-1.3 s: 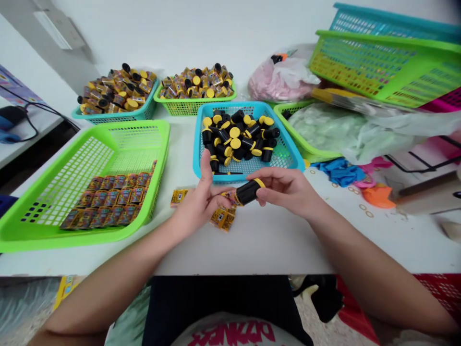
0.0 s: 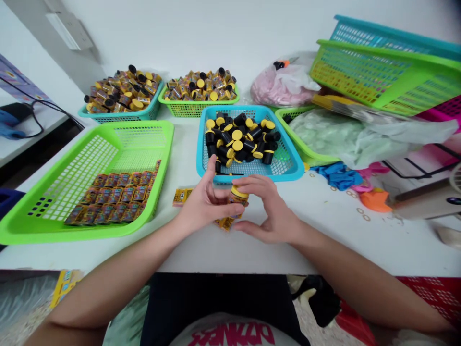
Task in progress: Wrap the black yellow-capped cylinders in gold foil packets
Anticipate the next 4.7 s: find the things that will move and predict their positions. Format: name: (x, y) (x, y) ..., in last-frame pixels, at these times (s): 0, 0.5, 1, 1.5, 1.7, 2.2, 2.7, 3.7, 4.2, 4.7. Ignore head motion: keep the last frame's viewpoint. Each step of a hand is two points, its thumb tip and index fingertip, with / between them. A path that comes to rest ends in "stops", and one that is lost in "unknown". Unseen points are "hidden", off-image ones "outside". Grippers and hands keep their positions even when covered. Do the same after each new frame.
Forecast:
black yellow-capped cylinder: (238, 196) (232, 195) (169, 164) (144, 158) (147, 160) (149, 166) stops
black yellow-capped cylinder: hidden hidden hidden (262, 156) (266, 152) (277, 155) (278, 156) (242, 186) (233, 195) (229, 192)
gold foil sleeve: (236, 204) (231, 202) (163, 170) (156, 168) (154, 167) (149, 166) stops
gold foil sleeve: hidden hidden hidden hidden hidden (228, 211) (226, 210) (230, 196) (225, 200) (224, 197)
left hand: (245, 209)/(209, 158) (244, 206)/(208, 154) (181, 173)/(174, 161) (151, 159)/(148, 157) (154, 164)/(151, 162) (218, 237)/(235, 228) (214, 228)/(229, 220) (228, 200)/(204, 159) (239, 206)/(202, 153) unknown
right hand: (235, 222)/(237, 195) (233, 210)/(230, 195) (257, 156)/(260, 143) (261, 165)/(257, 159) (261, 156)/(260, 149) (266, 158)/(269, 153) (266, 160)/(269, 156) (249, 180)/(244, 172) (240, 201)/(235, 185) (234, 196)/(240, 192)

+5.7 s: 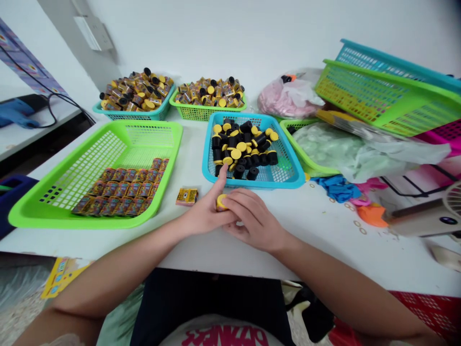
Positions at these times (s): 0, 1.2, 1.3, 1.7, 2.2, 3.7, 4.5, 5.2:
black yellow-capped cylinder: (223, 203) (138, 152) (137, 155) (141, 159) (146, 164) stops
black yellow-capped cylinder: hidden (254, 164) (261, 158) (274, 153) (266, 163) (246, 191) (232, 205) (226, 205)
gold foil sleeve: (223, 209) (139, 154) (140, 155) (142, 159) (146, 164) stops
gold foil sleeve: hidden hidden hidden hidden (228, 210) (229, 196) (224, 207) (225, 211)
left hand: (235, 216)/(224, 165) (149, 153)/(145, 154) (152, 156)/(147, 157) (157, 155)/(158, 146) (220, 226)/(236, 221) (237, 205)/(227, 164) (235, 218)/(238, 171) (245, 215)/(236, 172)
right hand: (225, 219)/(218, 202) (253, 175)/(255, 175) (256, 168)/(259, 169) (268, 160)/(274, 145) (266, 169)/(267, 157) (247, 195)/(246, 183) (237, 212)/(232, 199) (228, 218)/(224, 200)

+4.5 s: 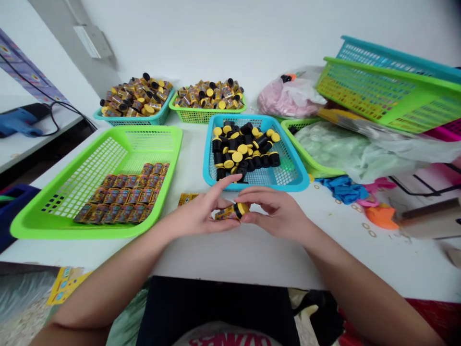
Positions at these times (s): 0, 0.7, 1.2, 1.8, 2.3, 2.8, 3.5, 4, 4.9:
black yellow-capped cylinder: (235, 211) (228, 212) (227, 214) (206, 209) (119, 161) (134, 163) hidden hidden hidden
black yellow-capped cylinder: hidden hidden hidden hidden hidden (256, 163) (276, 170) (274, 173) (252, 189)
gold foil sleeve: (226, 213) (228, 218) (226, 220) (202, 215) (119, 164) hidden hidden hidden hidden
gold foil sleeve: hidden hidden hidden hidden hidden hidden (230, 214) (233, 214) (241, 198)
left hand: (238, 225)/(240, 176) (249, 222)/(238, 176) (246, 228)/(234, 175) (221, 212)/(204, 187) (131, 164)/(124, 159) (145, 164)/(139, 162) (228, 229)/(239, 223) (227, 222)/(243, 218) (239, 202)/(244, 188)
right hand: (240, 219)/(234, 205) (231, 224)/(226, 208) (226, 235)/(224, 215) (232, 210)/(232, 185) (239, 186)/(233, 171) (255, 157)/(250, 157) (279, 167)/(279, 166) (274, 174)/(276, 168) (259, 187)/(264, 193)

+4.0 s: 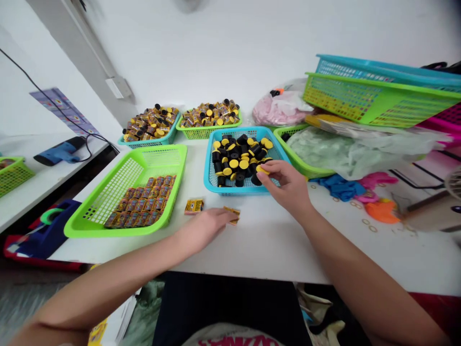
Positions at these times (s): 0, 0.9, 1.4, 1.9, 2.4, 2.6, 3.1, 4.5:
black yellow-capped cylinder: (260, 175) (242, 190) (237, 200) (232, 197) (228, 199) (228, 204) (223, 206) (136, 170)
gold foil sleeve: (230, 213) (235, 198) (226, 204) (228, 203) (227, 205) (227, 211) (223, 211) (136, 174)
left hand: (225, 221)/(240, 217) (233, 202)/(238, 190) (237, 214)/(231, 176) (236, 207)/(210, 168) (235, 209)/(206, 168) (232, 212)/(208, 169) (238, 218)/(230, 175) (143, 170)/(138, 168)
right hand: (260, 176)/(261, 171) (246, 187)/(252, 192) (238, 207)/(249, 205) (231, 212)/(236, 190) (229, 213)/(224, 195) (228, 217)/(224, 199) (223, 223)/(218, 204) (236, 188)/(234, 173)

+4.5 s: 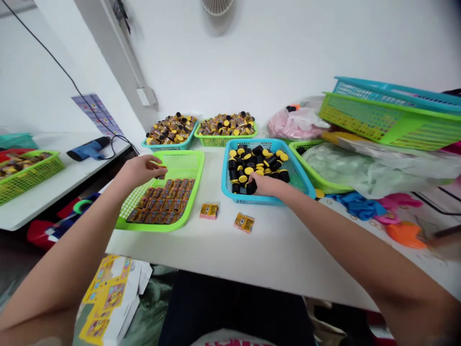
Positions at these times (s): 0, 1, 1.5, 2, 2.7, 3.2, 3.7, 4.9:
black yellow-capped cylinder: (251, 186) (302, 168) (288, 173) (288, 177) (263, 197) (253, 208) (250, 205) (237, 208)
gold foil sleeve: hidden (247, 223) (245, 219) (245, 218) (252, 208) (245, 211) (250, 212) (237, 213)
left hand: (167, 171)/(162, 169) (235, 227)/(242, 222) (238, 229)/(259, 229) (235, 221)/(246, 222) (248, 211)/(244, 184) (256, 217)/(240, 177) (254, 211)/(235, 180) (250, 217)/(236, 182)
right hand: (251, 196)/(249, 181) (305, 157)/(299, 162) (293, 176)/(288, 168) (292, 178)/(287, 161) (268, 195)/(261, 185) (260, 209)/(251, 198) (247, 226)/(245, 201) (238, 223)/(233, 211)

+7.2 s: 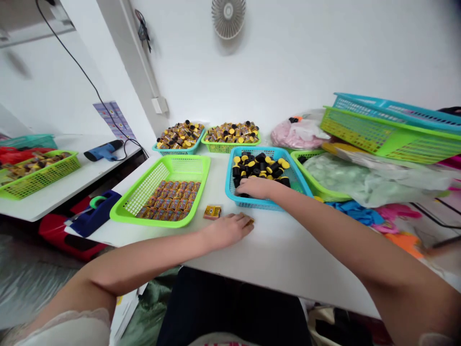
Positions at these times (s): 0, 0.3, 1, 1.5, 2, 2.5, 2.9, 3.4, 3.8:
black yellow-capped cylinder: (241, 191) (247, 188) (275, 191) (265, 202) (262, 203) (252, 210) (259, 219) (257, 219) (249, 207)
gold foil sleeve: hidden (244, 220) (252, 207) (254, 210) (246, 204) (246, 211) (251, 221) (248, 221) (246, 209)
left hand: (243, 230)/(251, 226) (245, 232)/(259, 231) (260, 210)/(260, 208) (251, 212)/(258, 207) (253, 206)/(253, 201) (255, 220)/(253, 197) (258, 229)/(261, 201) (256, 232)/(259, 197) (257, 215)/(238, 184)
right hand: (243, 195)/(237, 198) (251, 196)/(240, 187) (275, 195)/(274, 182) (271, 200)/(264, 190) (265, 206)/(262, 193) (258, 217)/(254, 201) (267, 226)/(262, 210) (263, 223)/(260, 213) (248, 224)/(251, 200)

